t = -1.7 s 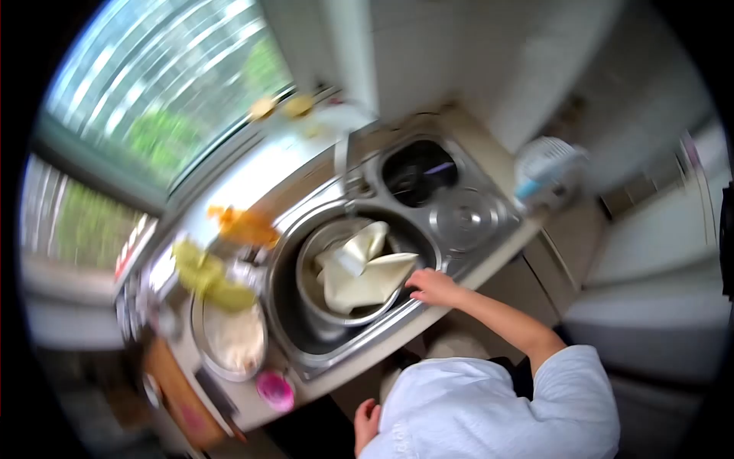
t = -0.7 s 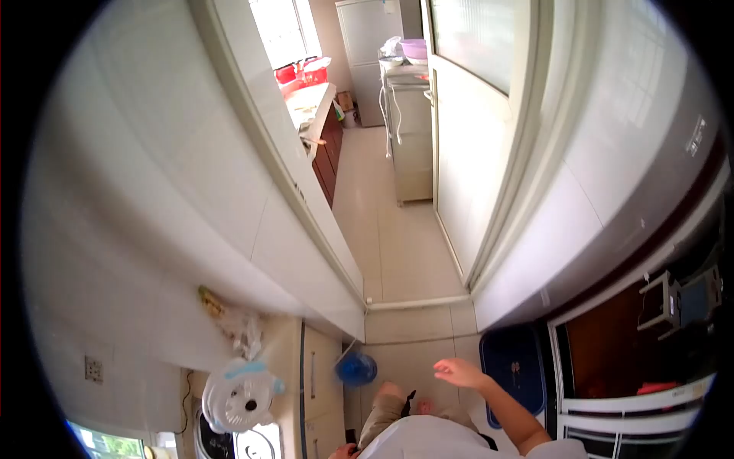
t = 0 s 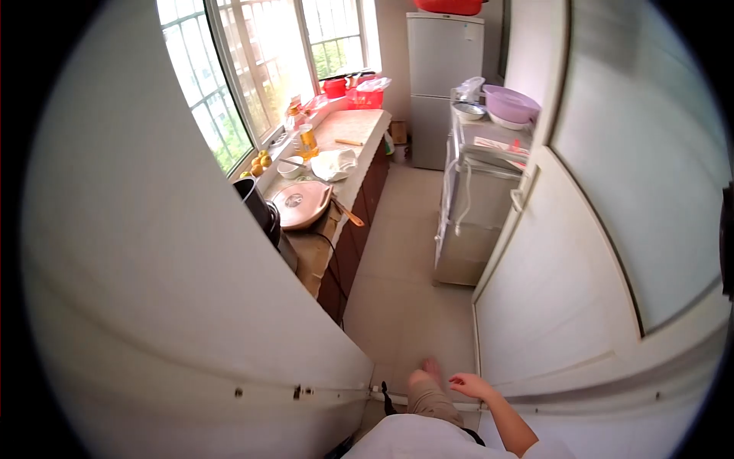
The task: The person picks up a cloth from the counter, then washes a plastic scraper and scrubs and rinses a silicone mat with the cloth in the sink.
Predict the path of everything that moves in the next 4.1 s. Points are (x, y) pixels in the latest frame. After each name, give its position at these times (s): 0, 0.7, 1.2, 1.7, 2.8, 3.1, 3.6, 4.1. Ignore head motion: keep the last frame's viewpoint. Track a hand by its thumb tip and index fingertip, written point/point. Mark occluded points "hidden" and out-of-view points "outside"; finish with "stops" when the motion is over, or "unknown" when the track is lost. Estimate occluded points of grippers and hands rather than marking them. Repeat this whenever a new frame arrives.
green cloth: (305, 178) (305, 178) (305, 178) (301, 192) (433, 373) (428, 451) outside hidden
left hand: (385, 399)/(384, 397) (358, 288)/(358, 292) (346, 255)/(349, 259) (356, 246)/(360, 249) (473, 397)/(471, 397) (472, 419)/(472, 418) outside outside
right hand: (450, 387)/(452, 380) (377, 210)/(375, 207) (309, 176)/(302, 170) (305, 188)/(296, 189) (420, 374)/(432, 393) outside outside unknown

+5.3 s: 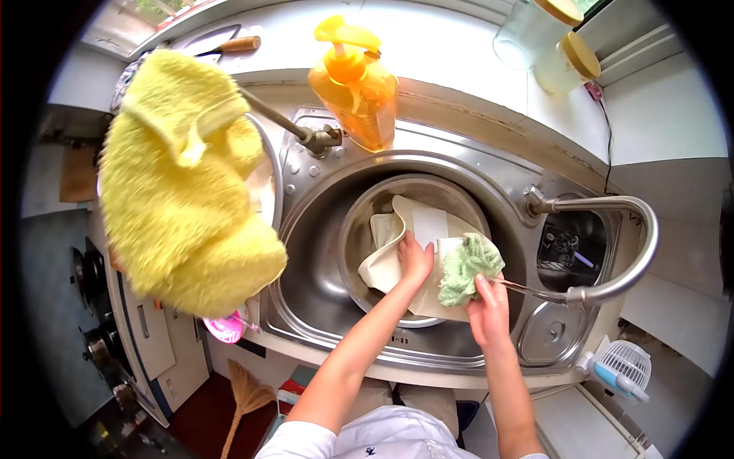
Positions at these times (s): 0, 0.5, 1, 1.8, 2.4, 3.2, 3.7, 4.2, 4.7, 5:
green cloth: (467, 269) (477, 279) (455, 251) (491, 287) (468, 254) (486, 299) (469, 308) (462, 304) (471, 303) (471, 297)
white plastic scraper: (429, 226) (457, 238) (472, 253) (492, 275) (479, 285) (497, 265) (481, 273) (472, 262) (478, 271) (485, 263)
left hand: (429, 243)/(406, 228) (427, 251)/(430, 248) (457, 278)/(464, 262) (453, 289)/(456, 273) (447, 293)/(450, 275) (447, 290)/(470, 274) (445, 276)/(437, 258) (441, 264)/(435, 258) (447, 272)/(443, 267) (441, 262)/(439, 262)
right hand: (479, 276)/(482, 254) (478, 295)/(481, 275) (460, 270)/(462, 249) (484, 261)/(485, 255) (470, 266)/(476, 257) (498, 270)/(495, 258) (469, 279)/(461, 272) (461, 280)/(459, 273) (477, 271)/(470, 280) (484, 265)/(466, 269)

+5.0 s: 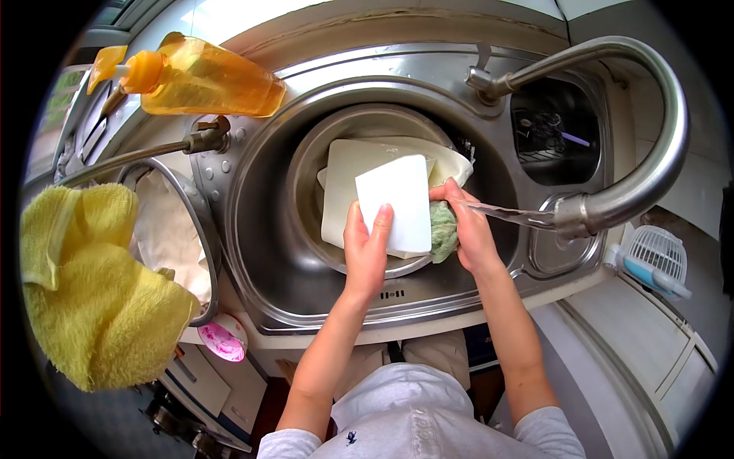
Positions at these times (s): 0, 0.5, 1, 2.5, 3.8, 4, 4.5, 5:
green cloth: (443, 229) (430, 247) (429, 249) (446, 221) (477, 211) (453, 232) (371, 221) (400, 223)
white plastic scraper: (395, 203) (382, 182) (375, 178) (408, 158) (286, 191) (366, 168) stops
cream silicone mat: (367, 163) (367, 163) (367, 163) (367, 163) (367, 163) (367, 163) (377, 203) (365, 232)
left hand: (385, 203)/(386, 202) (370, 192)/(373, 181) (363, 188)/(367, 181) (395, 167)/(395, 159) (311, 193)/(278, 185) (331, 215)/(293, 208) (333, 217)/(342, 214) (327, 253)/(340, 252)
right hand: (445, 185)/(425, 197) (427, 220)/(419, 209) (428, 227)/(416, 209) (437, 206)/(441, 197) (504, 178)/(488, 169) (470, 218)/(462, 191) (381, 247)/(373, 232) (402, 220)/(394, 202)

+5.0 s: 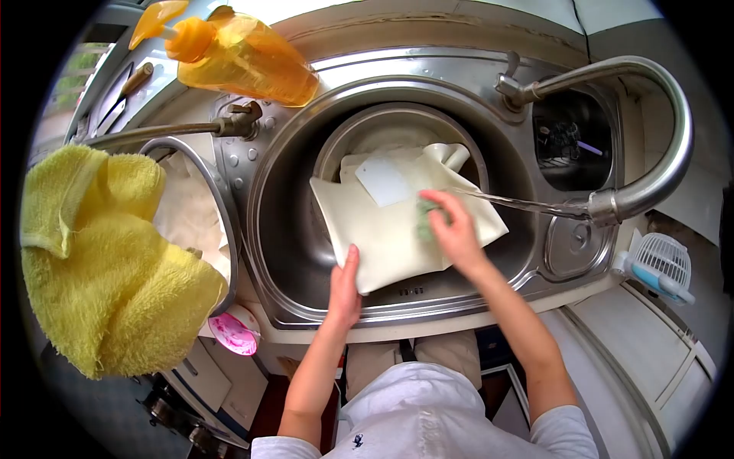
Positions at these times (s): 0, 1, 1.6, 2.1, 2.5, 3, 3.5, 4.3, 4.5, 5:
green cloth: (427, 219) (409, 223) (370, 231) (347, 241) (426, 171) (415, 227) (474, 211) (496, 228) (508, 243) (486, 167)
cream silicone mat: (399, 224) (408, 217) (445, 205) (438, 215) (421, 224) (429, 222) (417, 218) (406, 224) (411, 228) (400, 194)
left hand: (352, 247)/(362, 246) (348, 216)/(353, 208) (347, 228)/(370, 220) (368, 273)/(374, 266) (325, 261)/(332, 251) (345, 257)/(353, 256) (330, 259)/(337, 256) (323, 268)/(329, 264) (315, 281)/(325, 277) (299, 239)/(317, 231)
right hand: (428, 216)/(422, 198) (404, 223)/(401, 201) (377, 270)/(370, 258) (356, 256)/(347, 249) (440, 189)/(432, 179) (433, 254)/(427, 246) (480, 216)/(478, 196) (485, 237)/(494, 224) (503, 240)/(509, 235) (482, 168)/(485, 151)

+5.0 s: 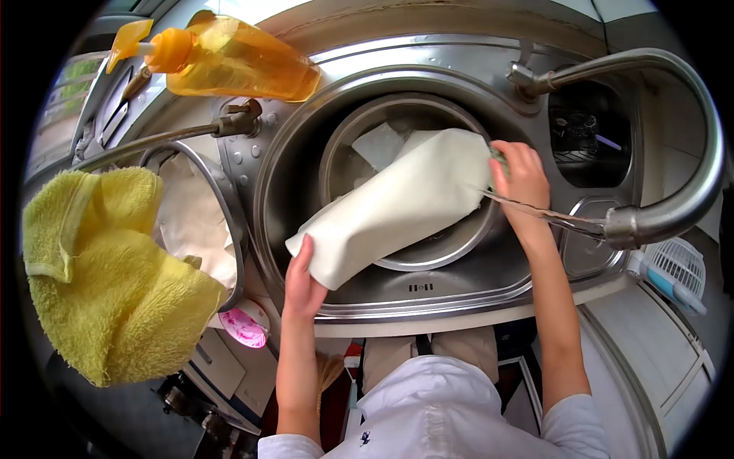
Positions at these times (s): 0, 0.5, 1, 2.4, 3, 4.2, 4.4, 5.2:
green cloth: (499, 162) (343, 193) (402, 208) (364, 217) (331, 190) (391, 193) (440, 156) (382, 199)
cream silicone mat: (397, 201) (408, 193) (385, 193) (387, 182) (387, 184) (383, 202) (381, 200) (389, 186)
left hand: (305, 237)/(324, 227) (314, 237)/(341, 220) (292, 224)/(324, 207) (325, 233)/(352, 216) (311, 240)/(348, 221) (340, 259)/(350, 257) (334, 263)/(344, 258) (319, 232)/(349, 216)
right hand: (494, 163)/(497, 145) (359, 219)/(349, 203) (405, 196)/(402, 182) (367, 256)/(361, 244) (312, 230)/(303, 219) (399, 221)/(393, 213) (446, 182)/(444, 175) (390, 227)/(384, 217)

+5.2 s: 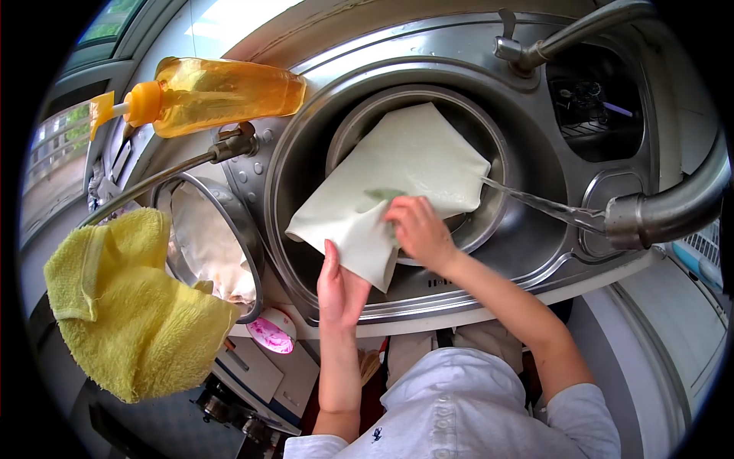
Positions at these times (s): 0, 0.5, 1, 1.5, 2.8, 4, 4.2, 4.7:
green cloth: (388, 199) (426, 162) (438, 191) (417, 164) (373, 199) (412, 184) (417, 182) (431, 159)
left hand: (325, 240)/(354, 220) (418, 271)/(375, 235) (354, 247)/(381, 232) (342, 228)/(376, 209) (329, 200)/(368, 186) (356, 211)/(361, 212) (343, 212)/(360, 207) (340, 211)/(372, 198)
right hand: (399, 225)/(391, 216) (435, 184)/(432, 175) (427, 179)/(421, 168) (428, 185)/(423, 173) (355, 233)/(355, 224) (417, 178)/(412, 161) (418, 179)/(412, 165) (429, 192)/(422, 180)

